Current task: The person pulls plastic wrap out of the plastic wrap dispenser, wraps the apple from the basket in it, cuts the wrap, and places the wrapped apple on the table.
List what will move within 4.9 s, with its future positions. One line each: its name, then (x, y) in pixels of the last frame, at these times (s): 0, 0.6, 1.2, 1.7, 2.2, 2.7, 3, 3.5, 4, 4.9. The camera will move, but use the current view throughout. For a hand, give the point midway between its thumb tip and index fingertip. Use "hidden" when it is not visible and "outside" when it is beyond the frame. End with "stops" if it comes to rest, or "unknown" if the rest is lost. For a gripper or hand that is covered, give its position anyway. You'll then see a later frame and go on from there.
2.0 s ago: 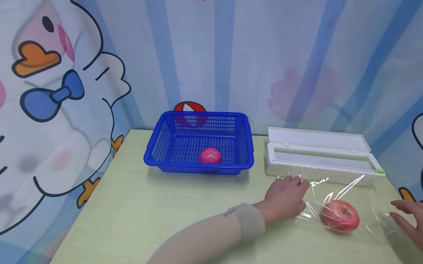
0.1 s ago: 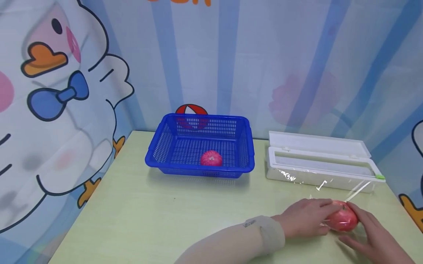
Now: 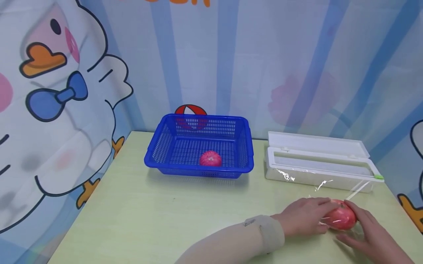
red apple: (340, 215) (339, 213) (336, 207) (336, 202) (338, 197) (337, 197) (337, 196) (338, 196) (339, 195) (342, 193)
clear plastic wrap sheet: (329, 194) (331, 194) (331, 193) (332, 191) (334, 189) (334, 189) (335, 189) (336, 188) (337, 189) (339, 187)
left hand: (325, 211) (323, 205) (320, 199) (322, 197) (326, 193) (327, 194) (328, 195) (329, 194) (331, 193) (328, 188)
right hand: (328, 211) (329, 207) (326, 203) (327, 197) (333, 192) stops

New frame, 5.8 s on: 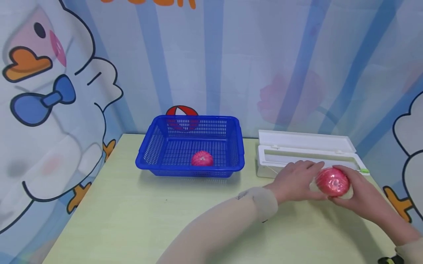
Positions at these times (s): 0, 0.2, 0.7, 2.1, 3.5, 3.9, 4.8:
red apple: (332, 182) (336, 178) (343, 168) (354, 150) (367, 130) (374, 124) (383, 127)
clear plastic wrap sheet: (329, 179) (332, 175) (338, 166) (347, 153) (354, 140) (359, 136) (367, 140)
left hand: (316, 177) (316, 174) (318, 165) (339, 145) (350, 128) (355, 122) (364, 130)
right hand: (321, 180) (322, 176) (328, 168) (339, 150) (351, 132) (359, 122) unknown

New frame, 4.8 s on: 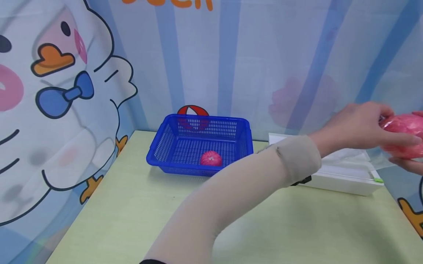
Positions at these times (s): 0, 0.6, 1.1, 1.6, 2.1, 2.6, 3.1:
red apple: (403, 136) (400, 176) (394, 198) (375, 217) (353, 232) (343, 233) (342, 232)
clear plastic wrap sheet: (385, 148) (380, 176) (363, 197) (344, 211) (326, 227) (324, 221) (340, 219)
left hand: (382, 137) (371, 171) (325, 187) (309, 200) (294, 215) (288, 204) (330, 232)

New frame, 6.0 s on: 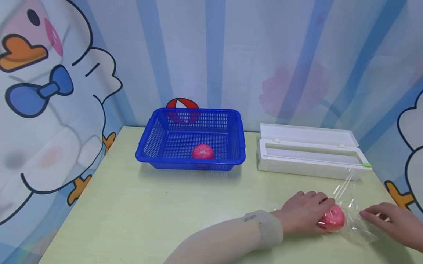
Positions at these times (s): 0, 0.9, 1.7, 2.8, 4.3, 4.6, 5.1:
red apple: (330, 217) (328, 207) (328, 200) (330, 188) (333, 178) stops
clear plastic wrap sheet: (340, 209) (328, 196) (326, 192) (328, 183) (329, 175) stops
left hand: (322, 212) (319, 202) (319, 192) (318, 189) (315, 176) stops
right hand: (346, 208) (322, 208) (319, 199) (321, 184) (322, 175) stops

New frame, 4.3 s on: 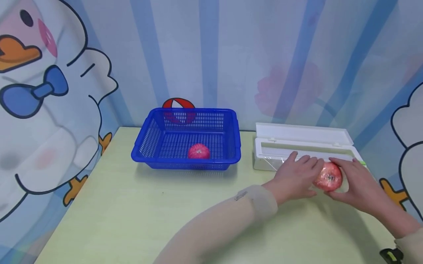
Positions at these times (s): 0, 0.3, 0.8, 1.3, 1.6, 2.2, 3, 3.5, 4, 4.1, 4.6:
red apple: (327, 177) (327, 175) (326, 176) (328, 173) (331, 169) (340, 144) (350, 117) (356, 109) (363, 108) (364, 110) (367, 139)
clear plastic wrap sheet: (323, 174) (325, 173) (323, 172) (324, 170) (325, 165) (334, 145) (342, 124) (347, 118) (353, 118) (354, 120) (359, 142)
left hand: (310, 174) (312, 172) (312, 174) (313, 173) (316, 169) (325, 149) (332, 124) (338, 117) (345, 116) (345, 118) (347, 145)
right hand: (317, 174) (317, 173) (316, 173) (317, 172) (319, 167) (329, 146) (337, 121) (343, 112) (348, 109) (349, 112) (353, 141)

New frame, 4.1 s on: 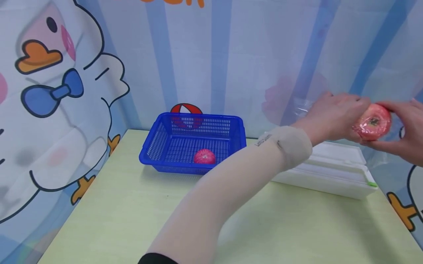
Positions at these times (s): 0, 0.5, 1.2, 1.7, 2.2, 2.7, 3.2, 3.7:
red apple: (371, 122) (374, 151) (349, 208) (330, 212) (325, 208) (324, 208) (324, 209) (323, 212)
clear plastic wrap sheet: (362, 131) (366, 154) (343, 205) (330, 208) (324, 207) (324, 208) (324, 208) (329, 212)
left hand: (352, 129) (354, 156) (330, 208) (319, 209) (316, 206) (314, 205) (315, 202) (329, 191)
right hand: (356, 123) (361, 152) (334, 204) (318, 209) (313, 205) (312, 204) (334, 194) (354, 177)

